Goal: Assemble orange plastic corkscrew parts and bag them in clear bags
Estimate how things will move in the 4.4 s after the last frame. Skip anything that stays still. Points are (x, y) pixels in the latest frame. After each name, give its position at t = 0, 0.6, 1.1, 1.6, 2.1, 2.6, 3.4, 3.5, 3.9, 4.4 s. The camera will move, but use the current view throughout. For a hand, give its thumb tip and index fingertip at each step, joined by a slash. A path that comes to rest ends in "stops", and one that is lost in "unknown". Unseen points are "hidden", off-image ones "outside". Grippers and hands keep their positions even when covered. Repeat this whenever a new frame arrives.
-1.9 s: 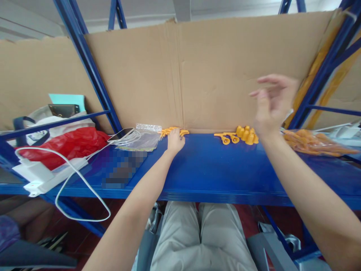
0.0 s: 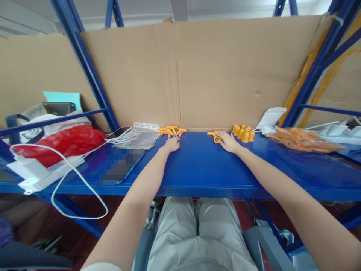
orange T-handle corkscrew: hidden hidden hidden hidden (180, 131) (182, 121) (194, 141) stops
left hand: (178, 142)/(181, 141) (176, 144)/(183, 135) (177, 140)/(179, 136) (180, 136)/(184, 132) (177, 130)/(177, 129) (184, 121)/(183, 120) (192, 145)/(197, 143) (190, 143)/(196, 139) (188, 144)/(193, 140) (189, 143)/(192, 139)
right hand: (218, 140)/(214, 136) (217, 140)/(212, 135) (217, 141)/(212, 135) (217, 141)/(212, 136) (218, 141)/(212, 137) (218, 141)/(212, 136) (219, 140)/(213, 136) (220, 139)/(214, 135) (231, 131)/(228, 123) (241, 132)/(245, 124)

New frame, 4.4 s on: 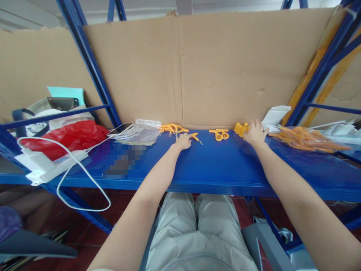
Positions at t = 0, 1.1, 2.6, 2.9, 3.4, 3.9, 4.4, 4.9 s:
orange plastic sleeve: hidden (241, 139) (239, 130) (237, 130) (217, 122) (213, 133) (213, 132) (207, 132)
right hand: (243, 131)/(248, 122) (238, 136)/(241, 134) (237, 133)/(239, 128) (236, 133)/(237, 129) (219, 126)/(217, 122) (218, 134)/(212, 131) (217, 133)/(213, 131) (210, 134)/(205, 130)

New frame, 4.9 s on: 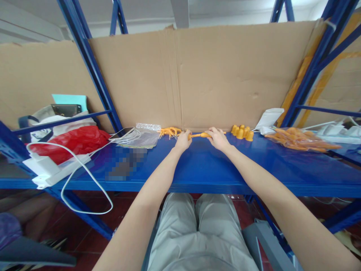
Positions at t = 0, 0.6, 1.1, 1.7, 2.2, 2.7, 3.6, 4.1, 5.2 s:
right hand: (208, 136)/(203, 133) (207, 138)/(201, 133) (206, 138)/(201, 131) (204, 133)/(205, 133) (204, 134)/(207, 136) (205, 134)/(207, 134) (205, 132)/(205, 138) (205, 131)/(209, 139) (205, 132)/(206, 138)

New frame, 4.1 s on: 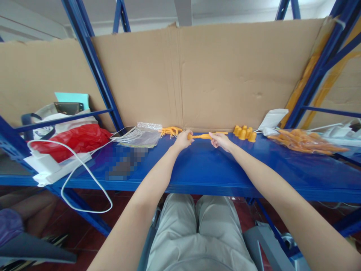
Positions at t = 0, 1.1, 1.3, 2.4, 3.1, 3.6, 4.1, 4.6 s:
orange T-handle corkscrew: (195, 137) (195, 136) (195, 136) (196, 136) (194, 136) (197, 137) (206, 136) (212, 135)
orange plastic sleeve: (206, 136) (206, 135) (206, 135) (207, 137) (204, 136) (205, 141) (212, 141) (215, 141)
left hand: (191, 140)/(193, 136) (192, 140)/(192, 135) (192, 140)/(192, 135) (192, 140)/(194, 135) (190, 140)/(192, 135) (192, 138)/(196, 135) (202, 134)/(207, 129) (216, 139)/(216, 141)
right hand: (207, 131)/(211, 139) (207, 132)/(208, 138) (207, 135)/(208, 134) (209, 132)/(211, 138) (220, 129)/(218, 135) (230, 135)/(226, 133) (226, 138)/(224, 134) (222, 138)/(218, 136)

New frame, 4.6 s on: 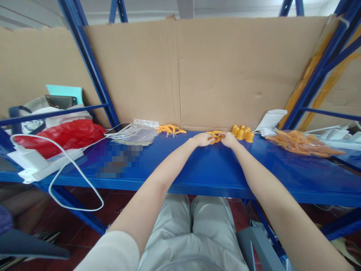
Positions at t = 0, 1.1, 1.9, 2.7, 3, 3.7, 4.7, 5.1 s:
orange T-handle corkscrew: hidden hidden (172, 134) (189, 136) (192, 141) (191, 142) (191, 139) (194, 136)
orange plastic sleeve: hidden hidden (242, 137) (234, 121) (223, 126) (215, 130) (208, 136) (205, 135)
left hand: (213, 139)/(213, 141) (210, 137)/(209, 135) (172, 136)/(174, 134) (192, 136)/(192, 137) (192, 143)/(197, 139) (185, 146)/(187, 142) (187, 143)/(187, 139) (191, 138)/(191, 135)
right hand: (220, 138)/(216, 135) (232, 132)/(231, 127) (237, 138)/(240, 135) (228, 125)/(228, 122) (220, 129)/(221, 125) (214, 134)/(213, 127) (210, 138)/(204, 135) (208, 138)/(201, 133)

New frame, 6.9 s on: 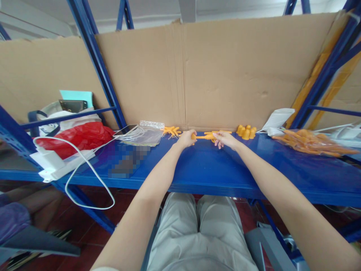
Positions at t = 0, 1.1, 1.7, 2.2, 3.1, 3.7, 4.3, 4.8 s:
orange T-handle corkscrew: (199, 137) (199, 135) (200, 137) (200, 137) (197, 136) (199, 135) (206, 134) (206, 134)
left hand: (195, 141)/(196, 136) (196, 140)/(198, 135) (196, 140)/(198, 135) (196, 140)/(198, 135) (191, 137)/(195, 134) (195, 135)/(198, 133) (208, 136)/(208, 136) (210, 143)/(207, 139)
right hand: (210, 133)/(212, 138) (213, 130)/(212, 137) (213, 133)/(212, 135) (213, 132)/(215, 140) (228, 132)/(226, 136) (236, 133)/(234, 137) stops

